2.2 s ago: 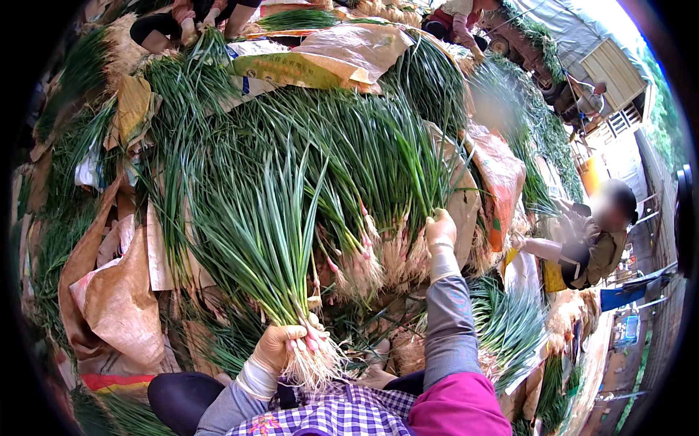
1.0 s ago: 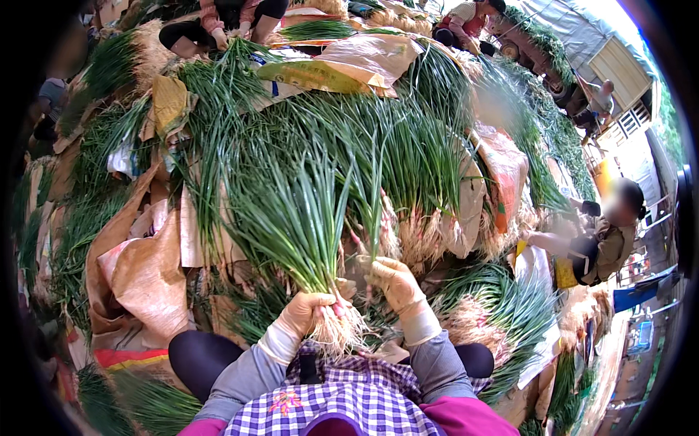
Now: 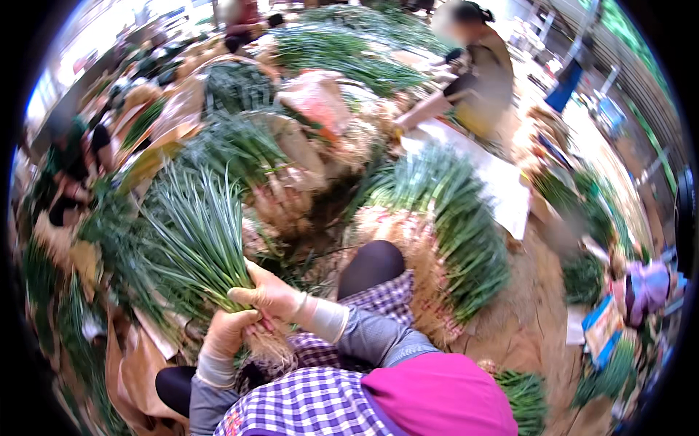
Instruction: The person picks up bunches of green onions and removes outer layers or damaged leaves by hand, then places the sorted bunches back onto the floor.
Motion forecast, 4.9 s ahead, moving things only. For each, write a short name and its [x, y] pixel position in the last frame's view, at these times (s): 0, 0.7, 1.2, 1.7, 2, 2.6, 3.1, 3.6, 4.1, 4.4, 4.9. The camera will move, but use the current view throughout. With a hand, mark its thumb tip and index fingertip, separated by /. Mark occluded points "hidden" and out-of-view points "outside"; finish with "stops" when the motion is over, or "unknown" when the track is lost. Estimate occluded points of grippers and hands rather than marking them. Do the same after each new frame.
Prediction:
large bunch of green onions: [218, 262] [528, 257] [475, 288] [469, 278] hidden hidden hidden hidden hidden hidden hidden
small bunch of green onions: hidden hidden hidden hidden hidden [208, 224] [210, 266] [203, 273] [203, 287] [181, 288] [187, 294]
left hand: [258, 316]/[267, 309] [458, 273]/[460, 242] [253, 248]/[253, 241] [243, 275]/[243, 269] [240, 288]/[242, 284] [221, 279]/[230, 276] [233, 301]/[239, 299] [225, 315]/[234, 308] [216, 309]/[223, 313] [208, 308]/[213, 309] [219, 306]/[224, 303]
right hand: [233, 295]/[226, 263] [500, 277]/[504, 272] [461, 295]/[477, 304] [476, 275]/[479, 276] [295, 212]/[291, 208] [227, 237]/[229, 240] [227, 288]/[230, 293] [211, 289]/[209, 294] [218, 295]/[224, 294] [255, 298]/[263, 291] [212, 263]/[218, 261]

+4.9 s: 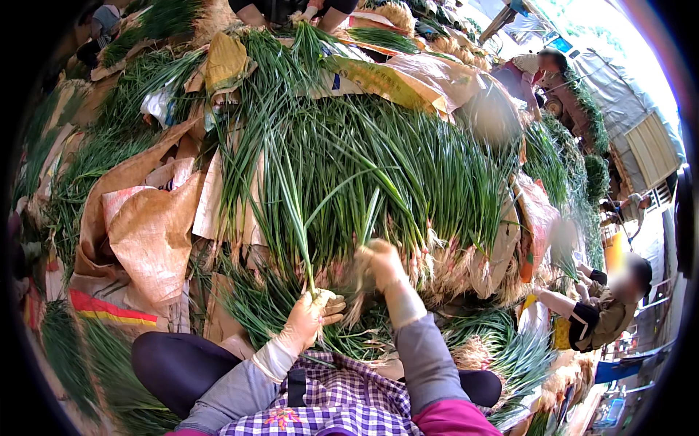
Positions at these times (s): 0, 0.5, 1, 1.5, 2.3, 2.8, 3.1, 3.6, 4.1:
small bunch of green onions: [303, 242] [323, 256] [321, 245] [334, 250] [331, 262] [324, 250] [321, 262] stops
left hand: [324, 295]/[330, 296] [334, 313]/[335, 306] [330, 301]/[334, 299] [343, 309]/[348, 299] [339, 314]/[340, 304] [335, 313]/[346, 303] [344, 313]/[349, 313] [344, 324]/[345, 317] [332, 312]/[335, 314]
right hand: [356, 247]/[359, 248] [365, 285]/[371, 286] [386, 260]/[387, 254] [402, 228]/[408, 219] [364, 283]/[363, 287] [449, 219]/[448, 218] [392, 279]/[383, 279] [366, 302]/[368, 306] [340, 278]/[348, 282]

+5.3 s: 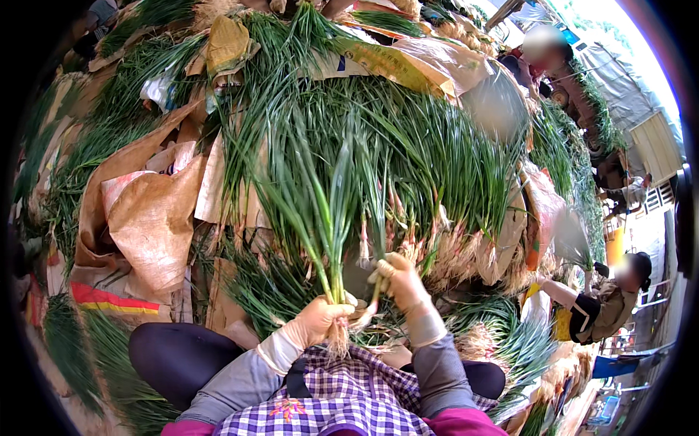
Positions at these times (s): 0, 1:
right hand: [379, 261]/[374, 263] [363, 261]/[365, 268]

